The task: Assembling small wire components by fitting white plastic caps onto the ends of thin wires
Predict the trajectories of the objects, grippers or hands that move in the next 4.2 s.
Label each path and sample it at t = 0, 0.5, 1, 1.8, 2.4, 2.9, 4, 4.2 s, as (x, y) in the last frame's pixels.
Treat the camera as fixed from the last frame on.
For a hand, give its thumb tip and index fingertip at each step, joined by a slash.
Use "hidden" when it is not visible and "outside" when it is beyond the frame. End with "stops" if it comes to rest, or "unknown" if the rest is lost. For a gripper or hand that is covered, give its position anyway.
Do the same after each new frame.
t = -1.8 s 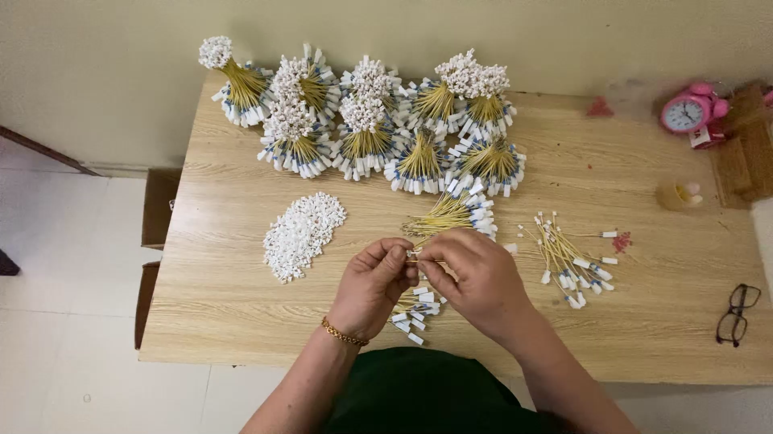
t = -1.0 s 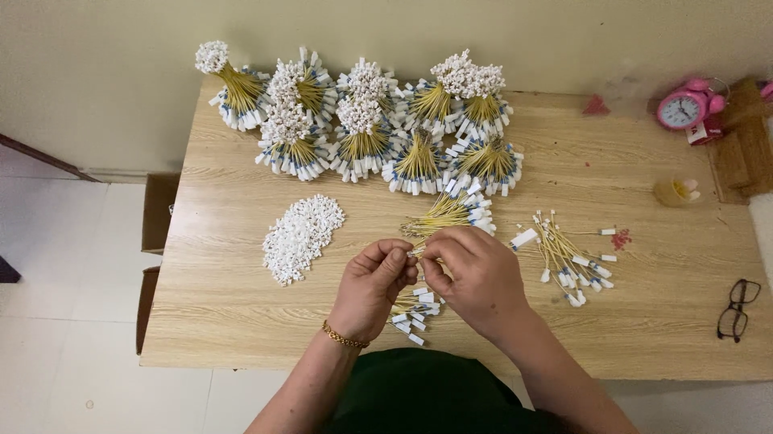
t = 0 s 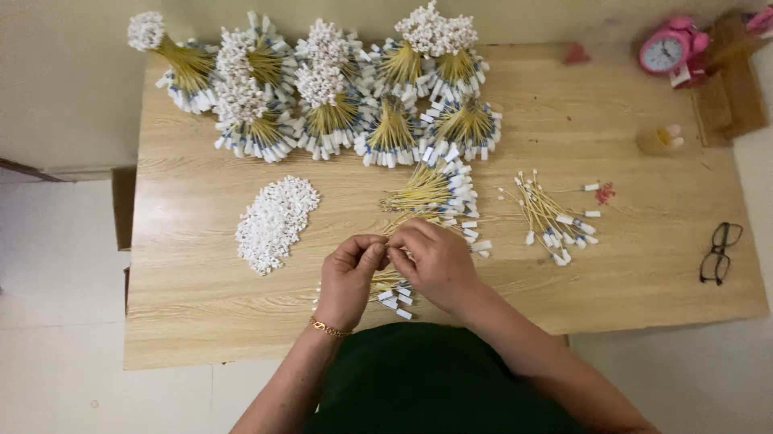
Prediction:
yellow wire with white connector: (435, 245) (389, 279) hidden hidden hidden hidden hidden hidden
yellow wire with white connector: (437, 233) (442, 240) (432, 214) (418, 238) (430, 253) (455, 247) (441, 239) (441, 239)
left hand: (378, 245)/(383, 240) (344, 275)/(341, 271) (384, 238)/(378, 212) (357, 252)/(361, 256) (384, 259)/(384, 263) (283, 266)/(282, 259) (372, 237)/(374, 222) (373, 236)/(376, 224)
right hand: (391, 245)/(395, 250) (489, 255)/(495, 244) (482, 227)/(483, 214) (471, 237)/(470, 221) (394, 256)/(393, 258) (411, 244)/(412, 249) (400, 242)/(397, 237) (400, 242)/(399, 235)

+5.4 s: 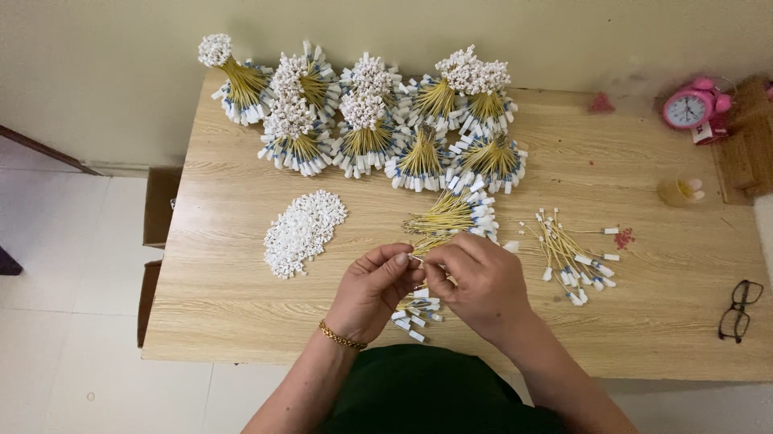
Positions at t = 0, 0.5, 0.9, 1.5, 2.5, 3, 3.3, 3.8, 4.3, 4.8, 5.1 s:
yellow wire with white connector: (465, 254) (463, 253) (456, 255) (465, 248) (463, 254) (464, 257) (468, 284) (404, 298) hidden hidden hidden
yellow wire with white connector: hidden hidden hidden hidden hidden hidden hidden (444, 259) (436, 258) (404, 275) (411, 263)
small white plastic cap: (409, 256) (412, 259) (404, 255) (409, 256) (411, 260) (411, 261) (414, 273) hidden hidden hidden hidden
left hand: (403, 258)/(410, 248) (406, 261)/(412, 254) (396, 257)/(405, 250) (401, 260)/(409, 252) (404, 261)/(410, 256) (405, 264)/(409, 256) (408, 277)/(411, 268) (358, 299)/(358, 295) (358, 286)/(360, 273) (401, 283)/(408, 269) (372, 269)/(381, 271)
right hand: (431, 255)/(427, 264) (429, 251)/(424, 259) (419, 267)/(416, 262) (427, 257)/(429, 261) (428, 261)/(434, 269) (433, 261)/(436, 268) (424, 275)/(430, 282) (464, 283)/(465, 274) (472, 277)/(478, 272) (413, 279)/(414, 276) (450, 267)/(450, 266)

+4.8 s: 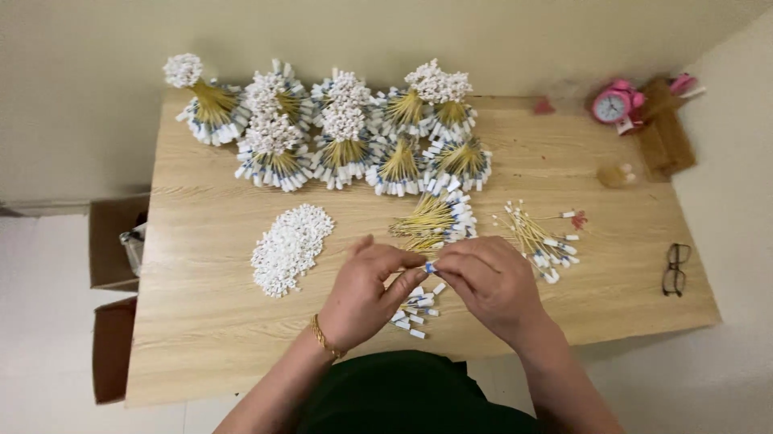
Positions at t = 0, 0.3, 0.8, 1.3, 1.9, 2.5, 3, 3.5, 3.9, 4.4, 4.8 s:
yellow wire with white connector: (425, 266) (426, 256) (439, 269) (453, 266) (454, 272) (453, 276) (459, 246) (450, 242) stops
left hand: (424, 274)/(426, 262) (388, 267)/(396, 268) (396, 280)/(397, 277) (317, 286)/(310, 283) (309, 276)/(304, 277) (335, 272)/(331, 263) (380, 242)/(375, 233) (396, 244)/(400, 233) (400, 245)/(407, 238) stops
right hand: (437, 269)/(437, 266) (465, 253)/(467, 252) (405, 274)/(400, 274) (420, 269)/(418, 268) (422, 270)/(419, 268) (422, 277)/(420, 275) (429, 248)/(428, 245) (421, 243)/(423, 241) (425, 243)/(429, 242) (430, 237)/(430, 244) (432, 239)/(431, 247)

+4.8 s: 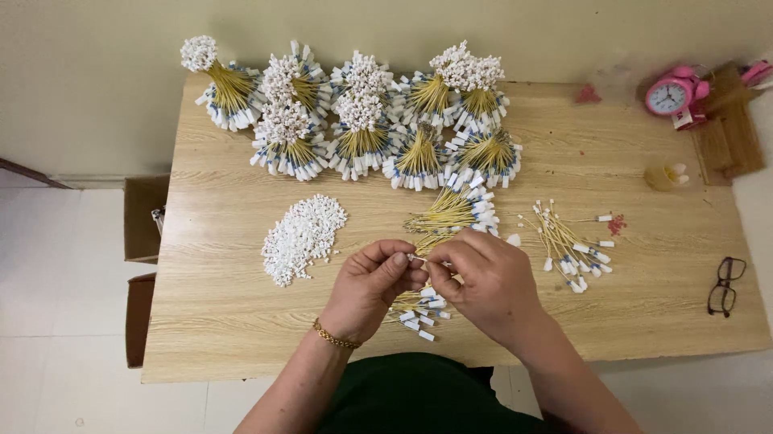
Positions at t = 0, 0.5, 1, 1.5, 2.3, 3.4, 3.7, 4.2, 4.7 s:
yellow wire with white connector: (464, 253) (468, 256) (457, 256) (448, 251) (466, 251) (413, 300) hidden hidden hidden
yellow wire with white connector: hidden hidden hidden hidden hidden (443, 255) (442, 253) (433, 271) (438, 280)
left hand: (403, 257)/(412, 248) (406, 262)/(414, 253) (396, 257)/(406, 250) (392, 252)/(402, 243) (404, 261)/(412, 253) (369, 299)/(370, 295) (381, 289)/(379, 275) (442, 279)/(439, 271) (433, 284)/(438, 287)
right hand: (435, 252)/(432, 262) (436, 257)/(431, 268) (421, 277)/(416, 269) (421, 273)/(424, 270) (432, 258)/(432, 263) (487, 275)/(487, 263) (480, 270)/(482, 261) (460, 278)/(452, 270) (448, 282)/(437, 277)

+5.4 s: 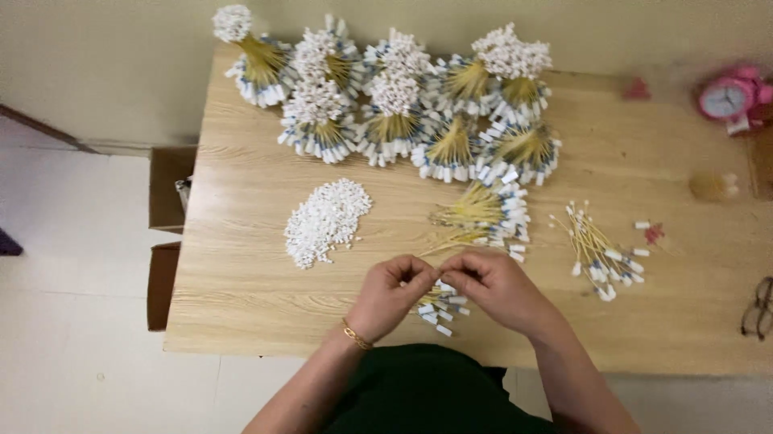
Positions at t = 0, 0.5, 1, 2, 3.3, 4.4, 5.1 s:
yellow wire with white connector: (481, 272) (490, 263) (486, 261) (488, 260) (500, 256) (497, 250) (494, 256)
left hand: (435, 273)/(434, 275) (365, 249)/(365, 238) (386, 234)/(383, 228) (427, 246)/(439, 242) (432, 250)/(442, 248) (428, 246)/(438, 241) (431, 253)/(436, 249)
right hand: (443, 275)/(441, 276) (451, 257)/(450, 256) (446, 257)/(446, 255) (454, 254)/(456, 257) (462, 253)/(461, 264) (460, 250)/(461, 257) (455, 252)/(456, 260)

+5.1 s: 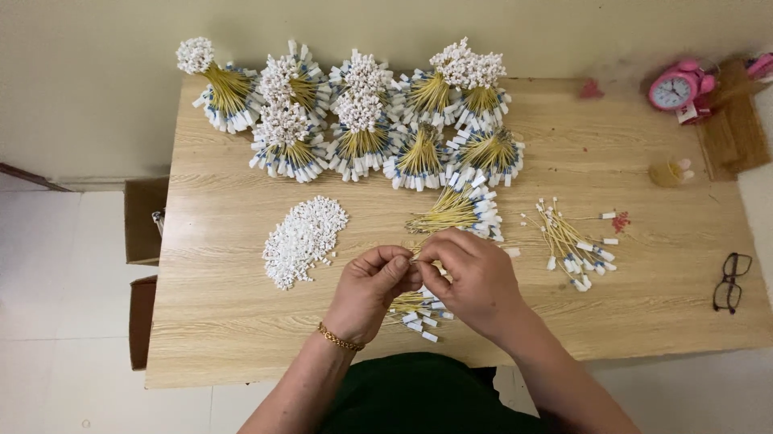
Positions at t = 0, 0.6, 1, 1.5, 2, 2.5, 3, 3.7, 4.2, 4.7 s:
yellow wire with white connector: (464, 257) (426, 290) (414, 296) hidden hidden hidden hidden hidden hidden hidden
yellow wire with white connector: hidden hidden (448, 248) (436, 251) (445, 246) (446, 268) (456, 264) (456, 263) (446, 268) (443, 267)
small white plastic cap: (411, 259) (388, 285) hidden hidden hidden hidden hidden hidden hidden hidden
left hand: (405, 260)/(409, 255) (382, 284)/(384, 282) (370, 288)/(369, 278) (432, 260)/(428, 237) (402, 257)/(406, 256) (405, 273)/(405, 274) (348, 263)/(343, 255) (377, 253)/(371, 250) (397, 264)/(400, 251) (396, 263)/(402, 255)
right hand: (424, 256)/(424, 263) (407, 284)/(413, 282) (488, 263)/(497, 253) (478, 248)/(471, 249) (496, 219)/(483, 228) (409, 274)/(403, 273) (422, 259)/(422, 264) (423, 259)/(422, 258) (416, 264)/(416, 260) (415, 264)/(416, 265)

